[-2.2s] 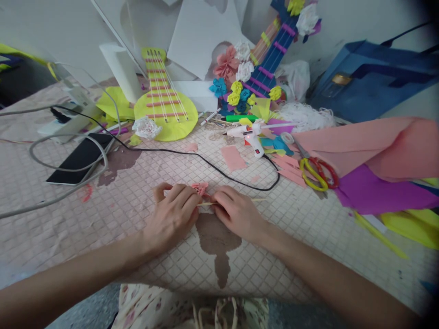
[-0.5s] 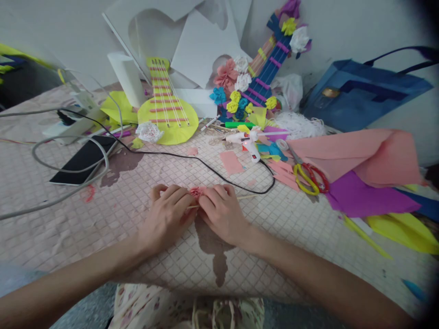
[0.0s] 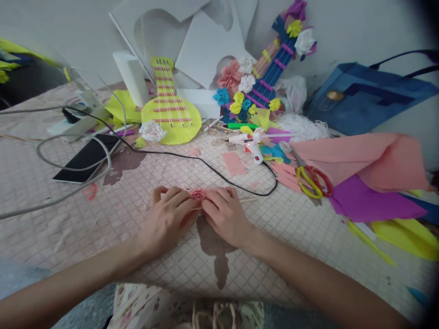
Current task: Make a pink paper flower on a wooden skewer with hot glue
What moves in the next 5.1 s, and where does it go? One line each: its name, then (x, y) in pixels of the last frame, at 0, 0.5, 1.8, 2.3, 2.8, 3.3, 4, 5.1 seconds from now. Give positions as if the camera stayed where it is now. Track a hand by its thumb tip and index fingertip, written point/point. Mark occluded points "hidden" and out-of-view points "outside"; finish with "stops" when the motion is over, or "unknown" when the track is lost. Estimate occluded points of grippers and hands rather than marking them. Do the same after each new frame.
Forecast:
pink paper flower: (198, 196) (198, 198) (201, 201) (201, 201) (201, 203) stops
wooden skewer: (224, 204) (224, 204) (229, 210) (233, 212) (233, 215) (231, 211) (231, 210) (232, 215)
left hand: (196, 210)/(199, 209) (196, 211)/(197, 212) (197, 213)/(196, 217) (197, 216)/(201, 214) (200, 216)/(203, 216) (198, 217)/(200, 218) (197, 216)/(197, 218) (193, 218)/(197, 222)
right hand: (203, 208)/(204, 210) (203, 211)/(202, 213) (203, 214)/(204, 214) (203, 214)/(201, 211) (204, 217)/(204, 217) stops

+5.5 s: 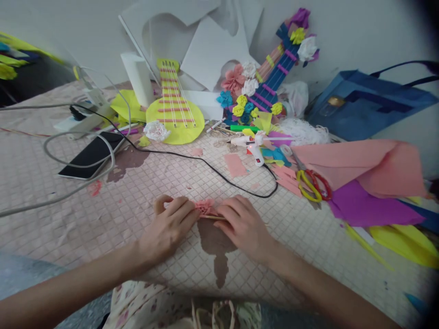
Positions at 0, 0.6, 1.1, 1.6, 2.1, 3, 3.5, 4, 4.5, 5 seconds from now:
wooden skewer: (233, 220) (235, 223) (302, 195) (291, 182) (288, 182) (280, 183) stops
white hot glue gun: (250, 145) (250, 145) (250, 145) (250, 145) (248, 161) (238, 214) (235, 216) stops
right hand: (217, 221)/(217, 217) (237, 222)/(236, 227) (302, 206)/(299, 201) (289, 184)/(287, 180) unknown

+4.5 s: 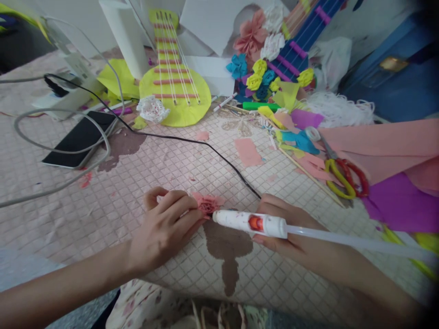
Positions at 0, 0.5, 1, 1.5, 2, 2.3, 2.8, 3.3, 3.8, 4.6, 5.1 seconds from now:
white hot glue gun: (251, 224) (252, 226) (278, 207) (293, 188) (294, 188) (296, 188) (305, 153) (260, 120) (264, 118) stops
left hand: (201, 216)/(202, 219) (202, 215)/(202, 218) (206, 213)/(204, 214) (205, 212)/(202, 193) (206, 211)/(208, 191) stops
right hand: (252, 233)/(266, 236) (255, 238)/(261, 238) (273, 221)/(286, 220) (282, 205)/(276, 195) (283, 205)/(275, 198) (284, 205)/(275, 196) (291, 171)/(287, 168) (257, 133)/(257, 131) (266, 134)/(270, 125) (251, 186)/(244, 177) (249, 189)/(239, 181)

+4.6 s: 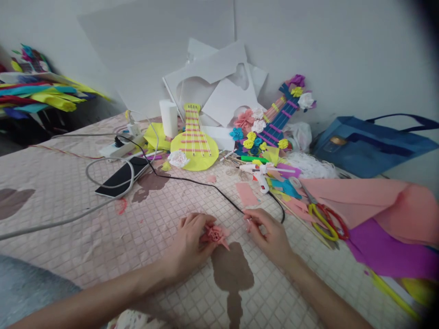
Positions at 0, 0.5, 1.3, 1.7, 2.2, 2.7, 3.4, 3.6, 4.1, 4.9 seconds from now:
pink paper flower: (215, 235) (215, 236) (216, 236) (216, 236) (216, 236) (217, 233) (215, 229) (213, 223) (216, 228) (217, 227)
wooden skewer: (305, 222) (305, 222) (305, 222) (305, 222) (305, 222) (305, 222) (305, 222) (305, 220) (303, 217) (253, 221)
left hand: (213, 240)/(215, 226) (211, 241)/(215, 226) (211, 241)/(216, 225) (212, 240)/(216, 225) (211, 243)/(216, 225) (208, 239)/(210, 219) (204, 222)/(203, 225) (202, 222)/(200, 224) (198, 232)/(198, 229) (213, 206)/(210, 210)
right hand: (250, 221)/(244, 213) (248, 224)/(241, 217) (246, 225)/(238, 218) (247, 225)/(238, 218) (247, 226)/(238, 220) (246, 226)/(239, 222) (249, 223)/(244, 223) (281, 208)/(280, 209) (303, 213)/(305, 216) (255, 223)/(250, 224)

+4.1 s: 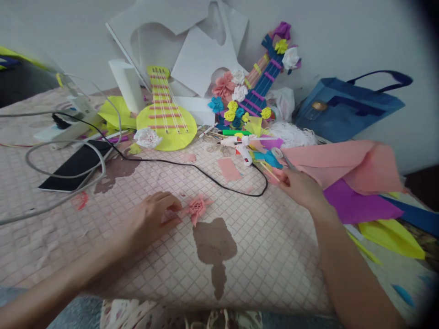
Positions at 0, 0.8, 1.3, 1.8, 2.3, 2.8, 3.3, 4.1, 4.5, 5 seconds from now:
wooden skewer: (283, 186) (235, 196) (230, 198) (229, 199) (228, 197) (232, 206) (228, 215) (228, 214) (228, 211) (228, 210)
left hand: (177, 215)/(178, 212) (192, 186)/(190, 190) (192, 188)/(192, 189) (201, 192)/(202, 195) (187, 192)/(187, 191) (182, 216)/(189, 213) (188, 209)/(187, 204) stops
right hand: (283, 182)/(285, 184) (237, 197)/(232, 199) (232, 200)/(227, 201) (227, 202)/(223, 200) (230, 200)/(220, 198) (229, 207)/(223, 206) (221, 216)/(214, 215) (207, 213)/(200, 206) (205, 210)/(203, 207) (209, 210)/(204, 211)

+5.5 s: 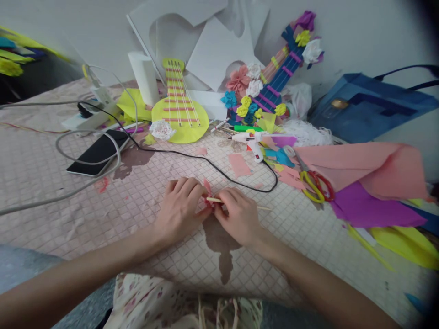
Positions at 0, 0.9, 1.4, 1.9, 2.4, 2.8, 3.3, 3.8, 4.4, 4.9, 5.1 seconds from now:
pink paper flower: (209, 195) (211, 195) (211, 196) (213, 195) (214, 196) (214, 193) (215, 194) (215, 194) stops
left hand: (208, 202)/(205, 198) (210, 203)/(206, 200) (202, 201)/(205, 200) (206, 203)/(207, 201) (208, 203)/(210, 199) (207, 204)/(211, 201) (209, 205)/(212, 202) (211, 205)/(213, 204) (214, 206)/(216, 205) stops

